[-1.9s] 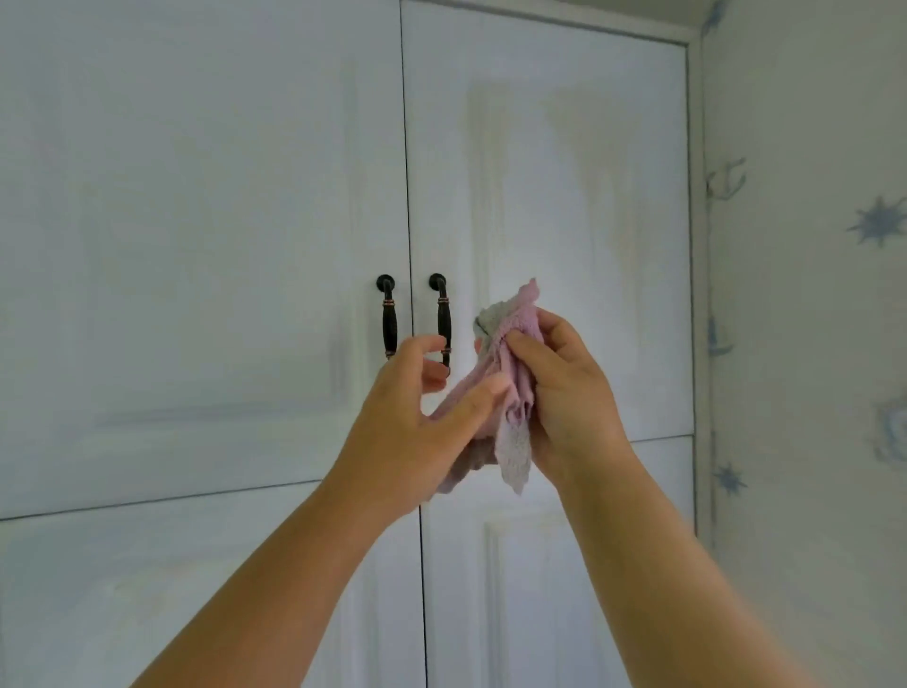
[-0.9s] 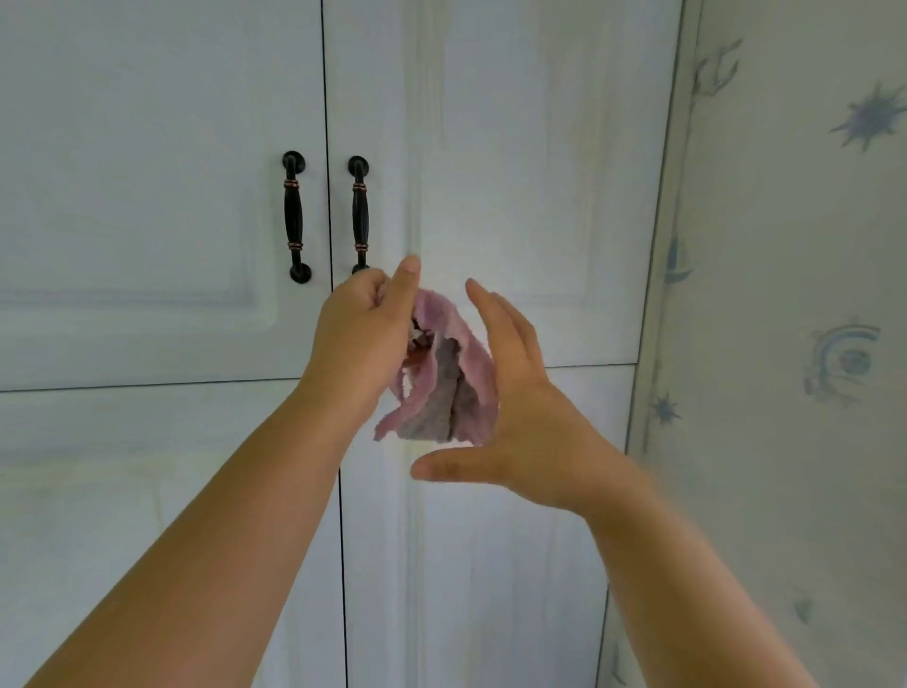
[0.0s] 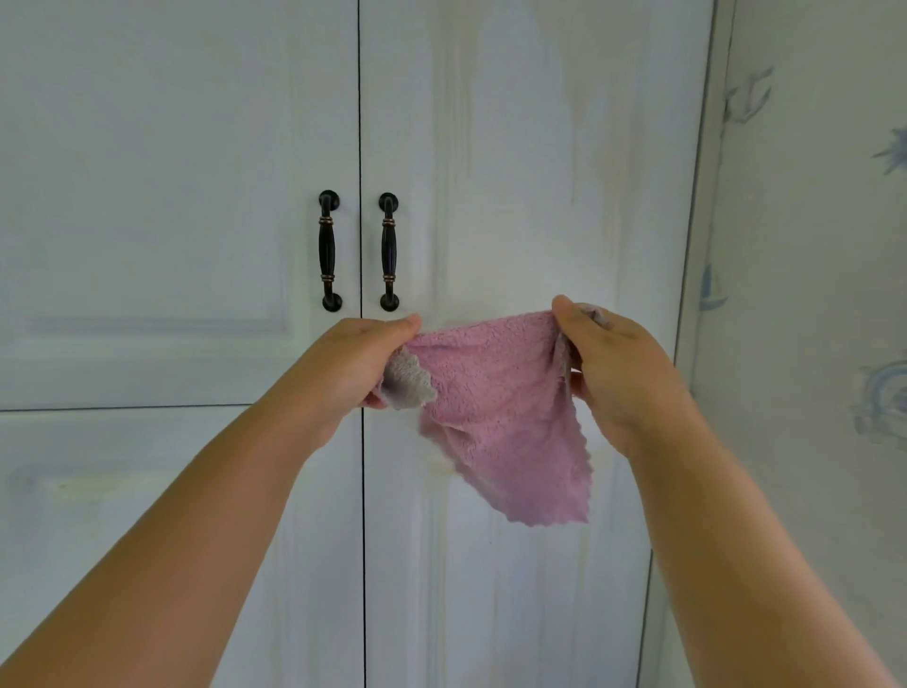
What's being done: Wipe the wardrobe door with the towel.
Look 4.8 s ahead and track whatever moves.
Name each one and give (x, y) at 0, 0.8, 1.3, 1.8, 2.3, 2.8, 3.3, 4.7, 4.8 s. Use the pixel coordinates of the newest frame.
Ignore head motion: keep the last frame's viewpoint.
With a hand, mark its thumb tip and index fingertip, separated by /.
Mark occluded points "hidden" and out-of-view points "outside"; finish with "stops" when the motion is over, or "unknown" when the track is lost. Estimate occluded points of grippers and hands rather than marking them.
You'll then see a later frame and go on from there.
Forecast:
pink and gray towel: (503, 404) (433, 430) (461, 406) (534, 295) (536, 91) (491, 69) (564, 24) (468, 36) (478, 37)
left hand: (424, 312)/(420, 361) (502, 322)/(475, 313) (493, 243)/(505, 267) (504, 226)/(487, 222) (437, 43)/(430, 28) (410, 56)/(390, 9) (401, 56)/outside (403, 63)/(374, 0) (408, 59)/outside
right hand: (556, 297)/(548, 342) (506, 330)/(498, 301) (542, 350)/(515, 351) (557, 304)/(549, 315) (503, 20)/(489, 42) (461, 67)/(470, 19) (532, 5)/outside (434, 45)/outside (444, 39)/outside

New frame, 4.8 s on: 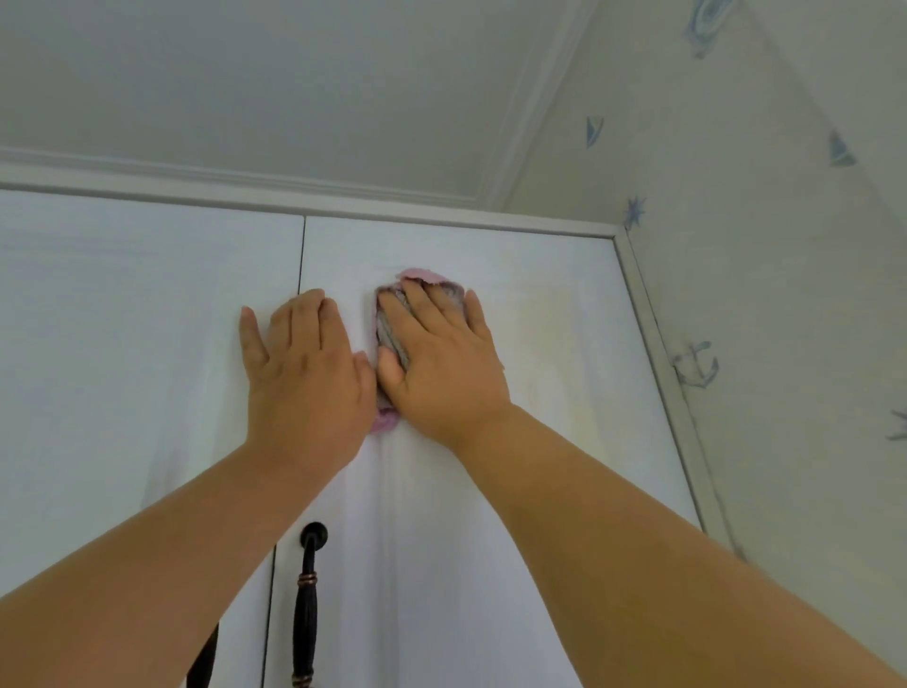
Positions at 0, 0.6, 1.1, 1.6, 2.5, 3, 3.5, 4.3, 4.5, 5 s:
pink and gray towel: (421, 338) (483, 320) (590, 442) (577, 319) (483, 259) (523, 308) (421, 506) (413, 502) (402, 354) (424, 591)
left hand: (349, 364)/(315, 314) (384, 346)/(353, 301) (388, 351)/(351, 301) (387, 350)/(351, 300) (371, 339)/(328, 296) (371, 341)/(336, 297) (345, 395)/(332, 337) (320, 473)/(304, 392) (322, 485)/(309, 398) (348, 492)/(340, 404)
right hand: (385, 345)/(392, 297) (458, 318)/(452, 287) (561, 434)/(577, 388) (551, 313)/(556, 271) (451, 252)/(456, 205) (487, 296)/(494, 264) (374, 532)/(371, 459) (381, 522)/(377, 461) (375, 362)/(373, 302) (364, 615)/(362, 524)

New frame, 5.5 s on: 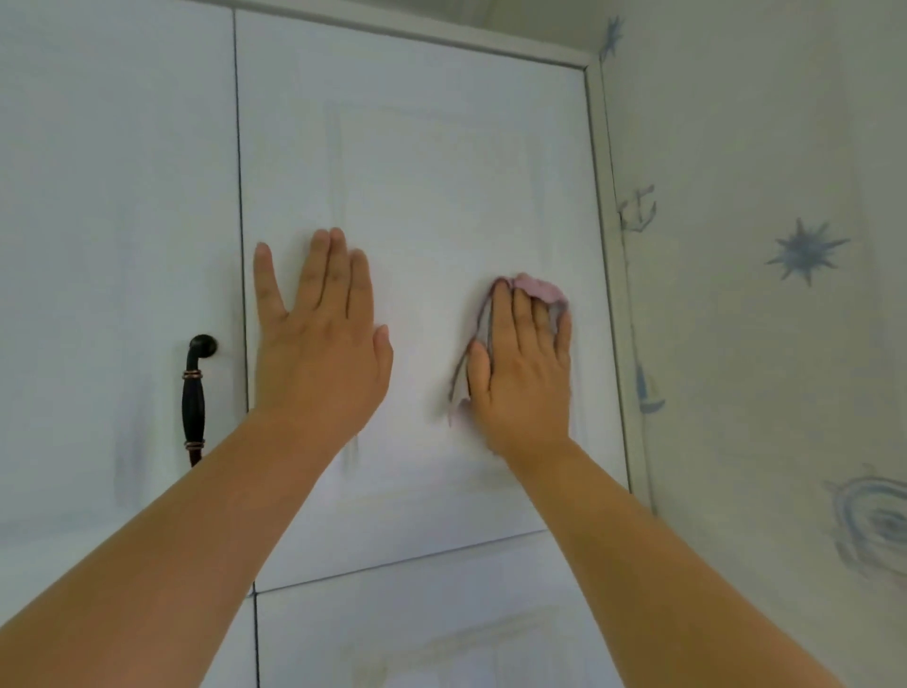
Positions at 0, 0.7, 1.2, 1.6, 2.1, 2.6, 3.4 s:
pink and gray towel: (510, 348) (533, 245) (534, 333) (570, 450) (520, 535) (386, 536) (348, 574)
left hand: (377, 316)/(345, 243) (427, 318)/(386, 246) (426, 315)/(387, 244) (426, 311)/(388, 243) (424, 366)/(408, 298) (387, 388)/(404, 349) (246, 532)/(274, 499)
right hand: (483, 340)/(507, 290) (514, 230)/(527, 182) (504, 327)/(530, 274) (551, 450)/(553, 395) (514, 544)/(503, 487) (367, 568)/(353, 502) (343, 601)/(313, 549)

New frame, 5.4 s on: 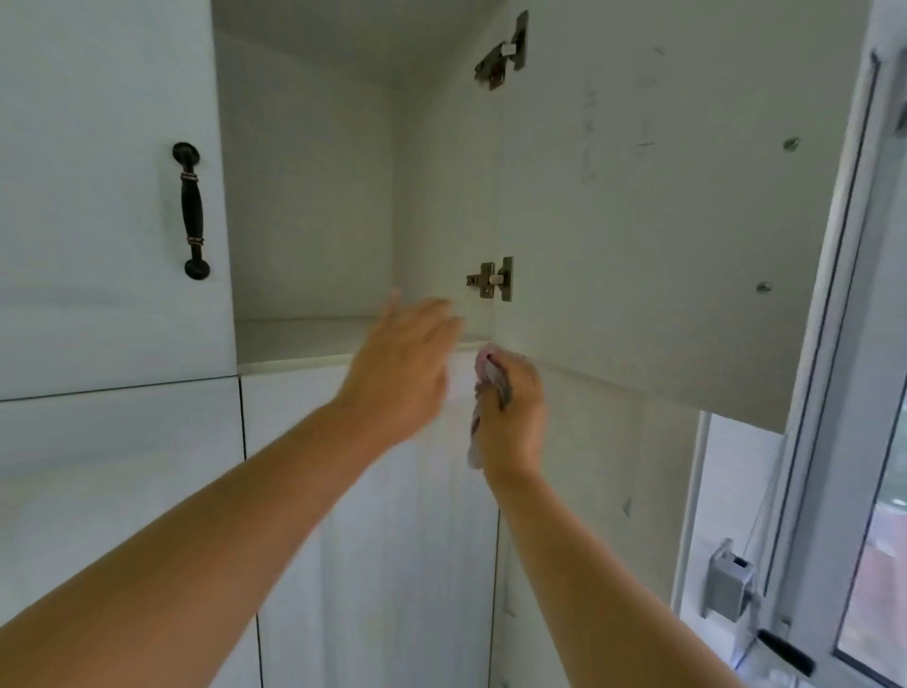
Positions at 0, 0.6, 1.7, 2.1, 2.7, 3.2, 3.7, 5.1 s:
pink and gray towel: (489, 394) (346, 372) (454, 426) (468, 423) (399, 438) (345, 442) (381, 394) (370, 446)
short white wardrobe door with black handle: (666, 184) (666, 184) (466, 184) (418, 188) (417, 296) stops
left hand: (436, 369)/(451, 322) (318, 360)/(314, 326) (437, 308)/(358, 217) (299, 332)/(249, 251) (246, 438)/(273, 402) (232, 446)/(253, 393) (230, 444)/(248, 397) (334, 446)/(311, 393)
right hand: (496, 384)/(486, 354) (340, 405)/(317, 370) (469, 421)/(467, 365) (454, 428)/(452, 392) (401, 470)/(382, 427) (337, 474)/(315, 435) (374, 406)/(362, 368) (352, 463)/(352, 429)

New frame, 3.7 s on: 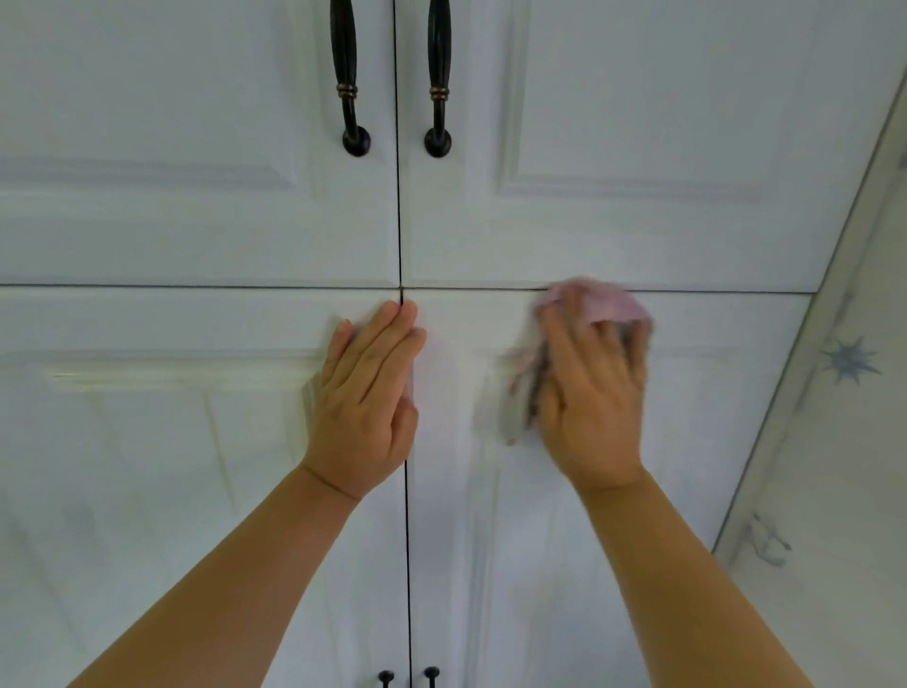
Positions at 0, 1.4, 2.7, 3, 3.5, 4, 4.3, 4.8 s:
pink and gray towel: (574, 340) (549, 406) (677, 408) (646, 524) (595, 450) (560, 419) (548, 423) (520, 545)
left hand: (386, 370)/(410, 319) (502, 398)/(482, 325) (493, 404)/(479, 327) (486, 399)/(478, 327) (487, 391)/(483, 324) (483, 389)/(481, 327) (461, 435)/(467, 370) (456, 502)/(440, 440)
right hand: (562, 355)/(553, 300) (522, 422)/(529, 379) (652, 405)/(687, 365) (622, 527)/(655, 486) (553, 454)/(563, 402) (543, 438)/(518, 388) (517, 434)/(507, 381) (488, 564)/(464, 525)

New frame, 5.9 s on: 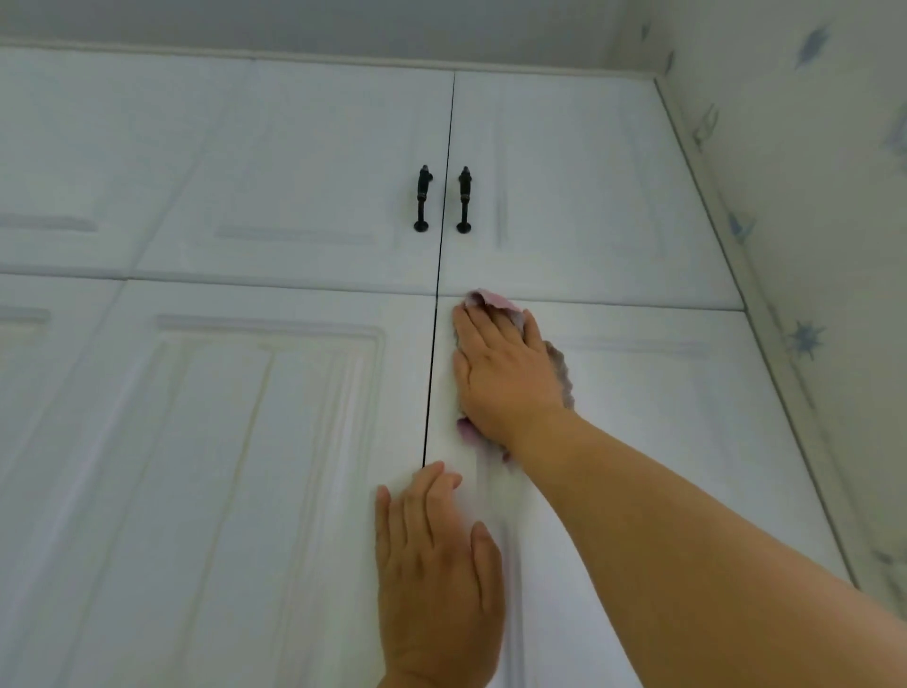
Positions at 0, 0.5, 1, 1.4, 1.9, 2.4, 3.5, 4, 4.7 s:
pink and gray towel: (510, 362) (532, 384) (552, 405) (573, 601) (644, 410) (664, 412) outside outside outside
left hand: (470, 526)/(453, 482) (462, 429)/(455, 382) (479, 444)/(459, 394) (472, 456)/(466, 404) (483, 460)/(468, 404) (482, 460)/(469, 404) (455, 598)/(466, 524) (479, 657)/(479, 574) (479, 680)/(478, 591)
right hand: (463, 344)/(464, 301) (488, 382)/(497, 330) (509, 396)/(503, 350) (534, 593)/(494, 552) (601, 396)/(626, 352) (616, 393)/(641, 359) outside/(573, 607) outside outside

